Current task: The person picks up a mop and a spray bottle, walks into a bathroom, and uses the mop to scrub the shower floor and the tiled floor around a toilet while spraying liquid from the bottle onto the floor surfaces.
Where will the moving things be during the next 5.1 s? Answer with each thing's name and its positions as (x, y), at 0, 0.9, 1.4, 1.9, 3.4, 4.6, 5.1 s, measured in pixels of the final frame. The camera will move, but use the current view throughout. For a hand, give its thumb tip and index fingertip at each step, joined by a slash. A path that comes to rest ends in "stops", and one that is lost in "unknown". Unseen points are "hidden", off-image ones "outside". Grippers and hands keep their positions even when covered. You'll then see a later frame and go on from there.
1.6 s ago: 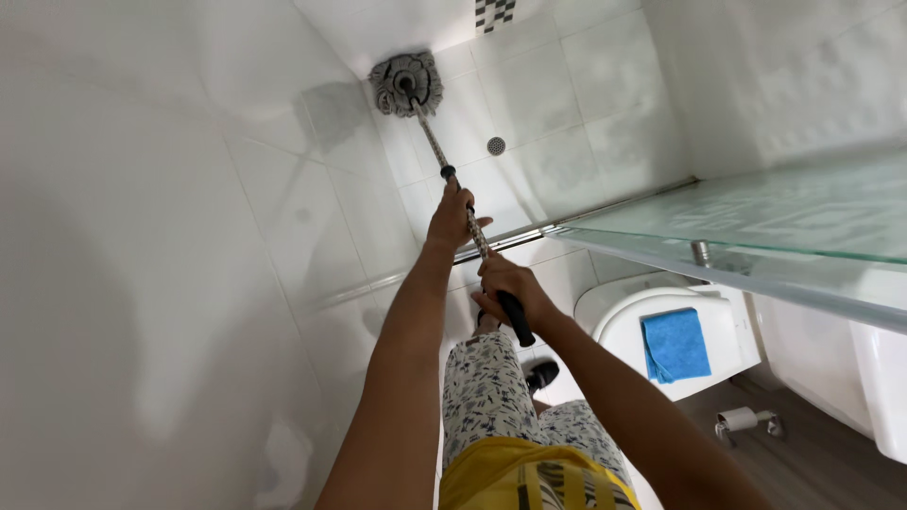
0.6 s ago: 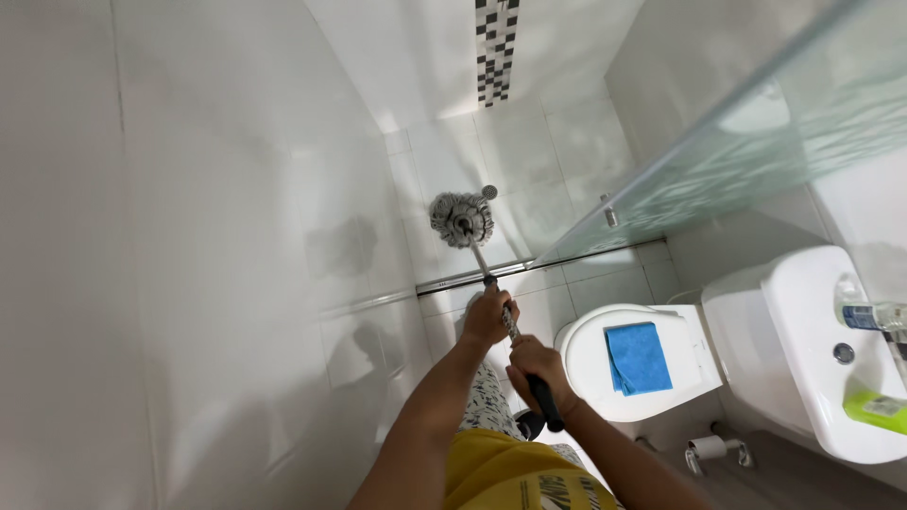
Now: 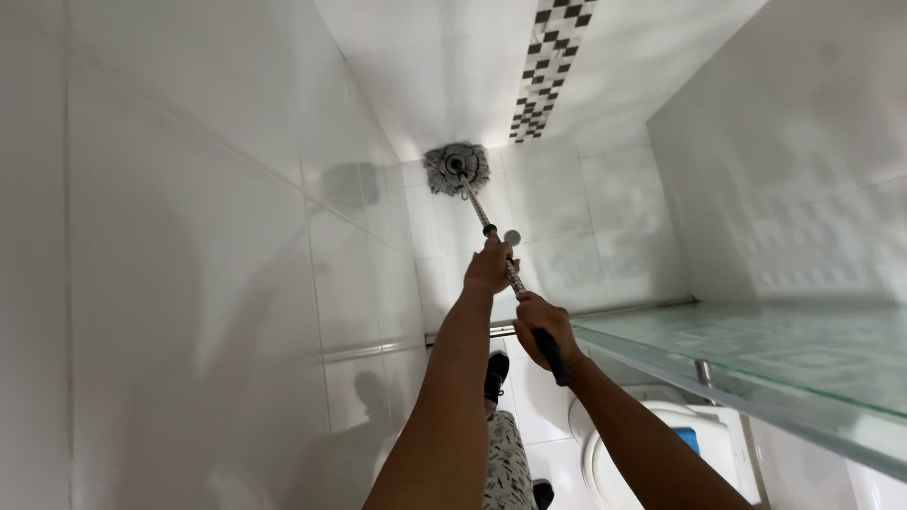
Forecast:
mop with grey head and patterned handle: (489, 229) (588, 474) (572, 356) (576, 340) (558, 380) (542, 382) (563, 419)
left hand: (519, 263)/(510, 256) (609, 501)/(604, 482) (590, 384)/(580, 377) (580, 367)/(572, 363) (590, 393)/(579, 380) (563, 406)/(550, 403) (591, 454)/(580, 452)
right hand: (519, 319)/(528, 322) outside (597, 494)/outside (533, 471)/(554, 477) (638, 503)/outside (569, 509)/outside outside

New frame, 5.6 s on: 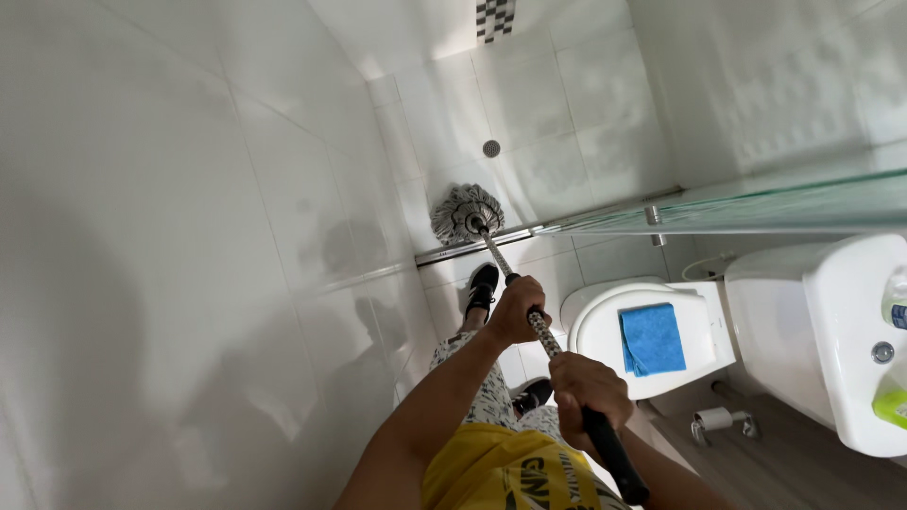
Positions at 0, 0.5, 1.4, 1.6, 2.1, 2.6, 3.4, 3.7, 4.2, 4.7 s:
mop with grey head and patterned handle: (512, 279) (509, 342) (516, 218) (507, 244) (504, 179) (579, 140) (563, 68) (556, 43) (449, 132) (454, 245)
left hand: (544, 316)/(531, 313) (521, 365)/(510, 364) (561, 244)/(545, 253) (546, 298)/(533, 302) (543, 251)/(520, 244) (524, 173)/(542, 196) (545, 136)/(550, 141) (534, 111)/(536, 103) (480, 179)/(462, 176) (488, 267)/(478, 277)
right hand: (563, 388)/(563, 406) (512, 498)/(537, 507) (545, 291)/(559, 309) (521, 395)/(535, 392) (495, 305)/(507, 301) (496, 213)/(504, 207) (505, 168)/(507, 159) (498, 136)/(507, 126) (441, 262)/(456, 251) (497, 391)/(525, 386)

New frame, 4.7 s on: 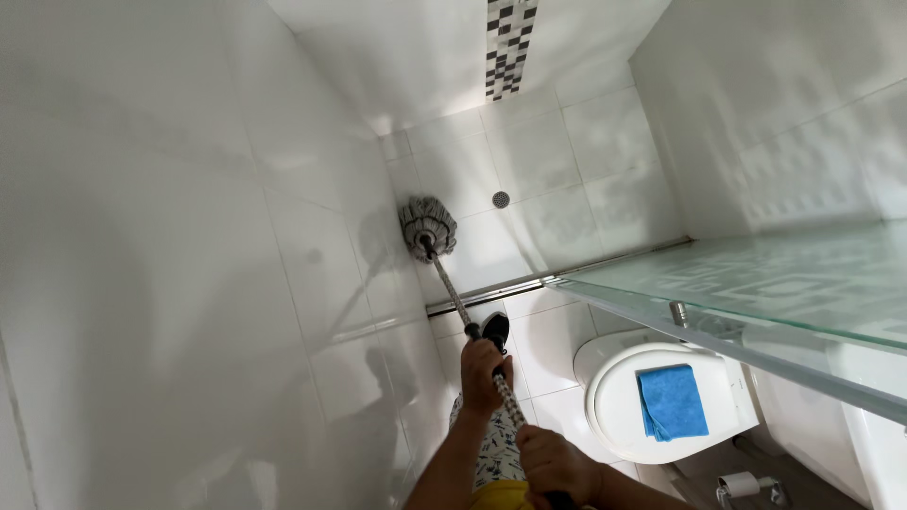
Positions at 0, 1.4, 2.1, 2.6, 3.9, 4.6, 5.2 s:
mop with grey head and patterned handle: (472, 330) (436, 170) (460, 212) (415, 89) (509, 261) (483, 337) (570, 431)
left hand: (506, 350)/(496, 360) (478, 199)/(474, 202) (502, 230)/(490, 238) (415, 101)/(410, 109) (512, 265)/(504, 273) (495, 299)/(509, 296) (556, 396)/(549, 394)
right hand: (522, 498)/(551, 490) (505, 261)/(506, 260) (489, 304)/(518, 300) (386, 89)/(392, 90) (520, 218)/(528, 241) (470, 377)/(486, 372) outside

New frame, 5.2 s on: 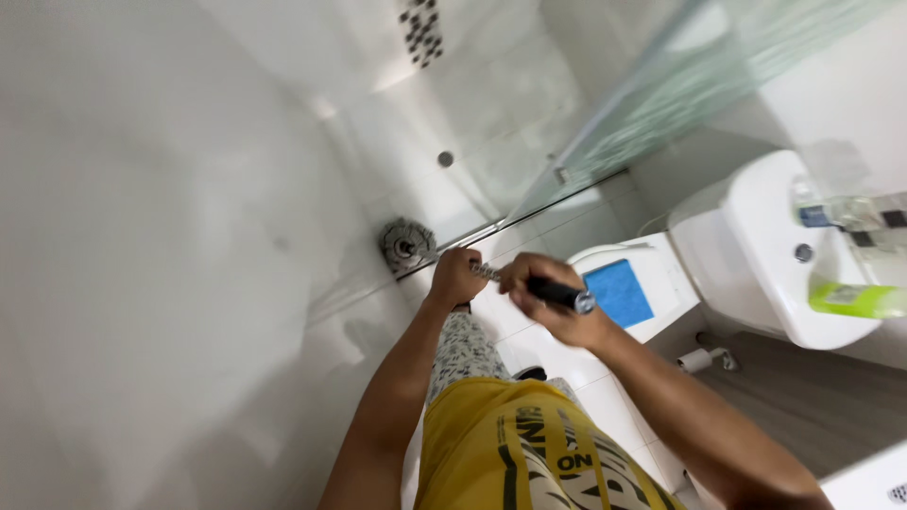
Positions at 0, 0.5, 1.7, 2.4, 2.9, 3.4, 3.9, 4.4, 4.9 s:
mop with grey head and patterned handle: (480, 269) (486, 318) (628, 329) (878, 416) (806, 339) (656, 255) (635, 235) (634, 214) (625, 212)
green spray bottle with white trigger: (862, 300) (862, 300) (862, 300) (846, 302) (709, 328) (596, 306) stops
left hand: (482, 268)/(477, 268) (491, 290)/(468, 317) (592, 292)/(577, 270) outside (784, 280)/(801, 294) (650, 188)/(672, 183) (628, 185)/(652, 177) (622, 184)/(642, 176) (603, 177)/(624, 169)
right hand: (516, 288)/(514, 284) (690, 452)/(680, 417) (869, 346)/outside outside (763, 297)/(758, 287) (648, 258)/(640, 267) (629, 250)/(636, 256) (627, 254)/(625, 265) (628, 255)/(623, 262)

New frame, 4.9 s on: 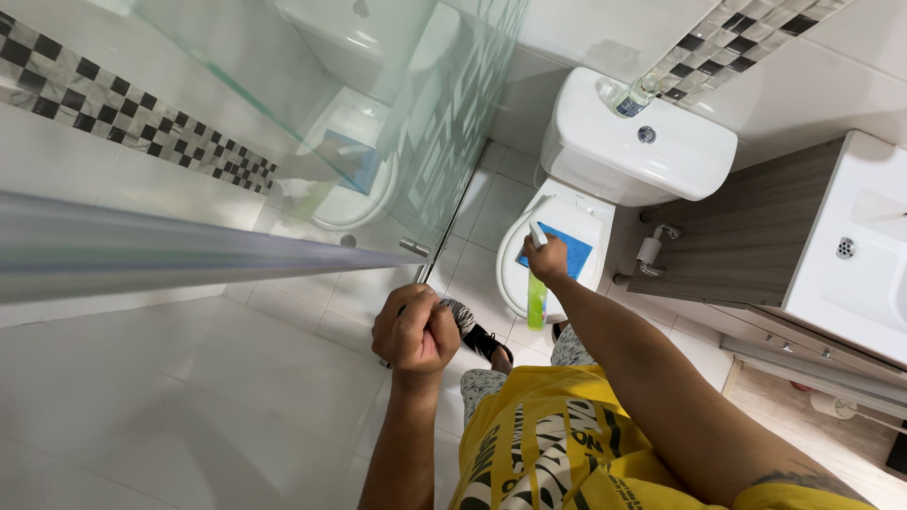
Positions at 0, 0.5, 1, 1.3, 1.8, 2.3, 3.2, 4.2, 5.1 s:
mop with grey head and patterned handle: (458, 315) (450, 343) (441, 399) (488, 440) outside outside outside outside outside
green spray bottle with white trigger: (537, 288) (542, 297) (572, 310) (594, 290) (606, 311) (618, 354) (651, 379) (709, 419) (759, 431)
left hand: (424, 295)/(429, 290) (402, 312)/(406, 308) (386, 386)/(373, 380) (439, 477)/(458, 481) outside outside outside outside outside
right hand: (526, 240)/(528, 246) (527, 253)/(530, 260) (534, 270)/(538, 264) (546, 267)/(556, 259) (556, 314)/(549, 297) (564, 370)/(569, 359) (594, 399)/(589, 382) (656, 432)/(646, 411) (708, 447)/(709, 429)

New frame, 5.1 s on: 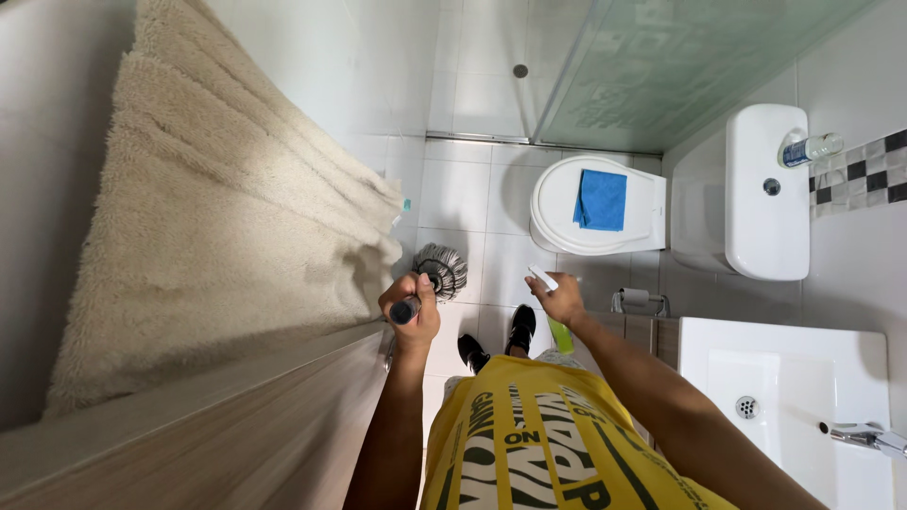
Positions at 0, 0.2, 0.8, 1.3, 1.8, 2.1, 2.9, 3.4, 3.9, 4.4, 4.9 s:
mop with grey head and patterned handle: (424, 283) (432, 285) (449, 289) (477, 280) (509, 264) (508, 257) (535, 246) (598, 232) (530, 127) (534, 29) (569, 48)
green spray bottle with white trigger: (556, 322) (560, 330) (562, 339) (652, 321) (846, 345) (824, 333) (821, 341) (829, 341) stops
left hand: (423, 273)/(415, 301) (423, 274)/(417, 296) (436, 283)/(431, 305) (456, 266)/(449, 288) (501, 234)/(491, 256) (498, 227)/(489, 250) (544, 232)/(529, 248) (604, 241)/(588, 235) (560, 102)/(541, 142) outside outside
right hand: (526, 279)/(535, 288) (533, 288)/(537, 292) (540, 294)/(546, 300) (684, 288)/(675, 281) outside (906, 316)/outside (858, 327)/outside (841, 343)/outside (582, 254)/(604, 205) (503, 81)/(507, 68) (557, 92)/(561, 85)

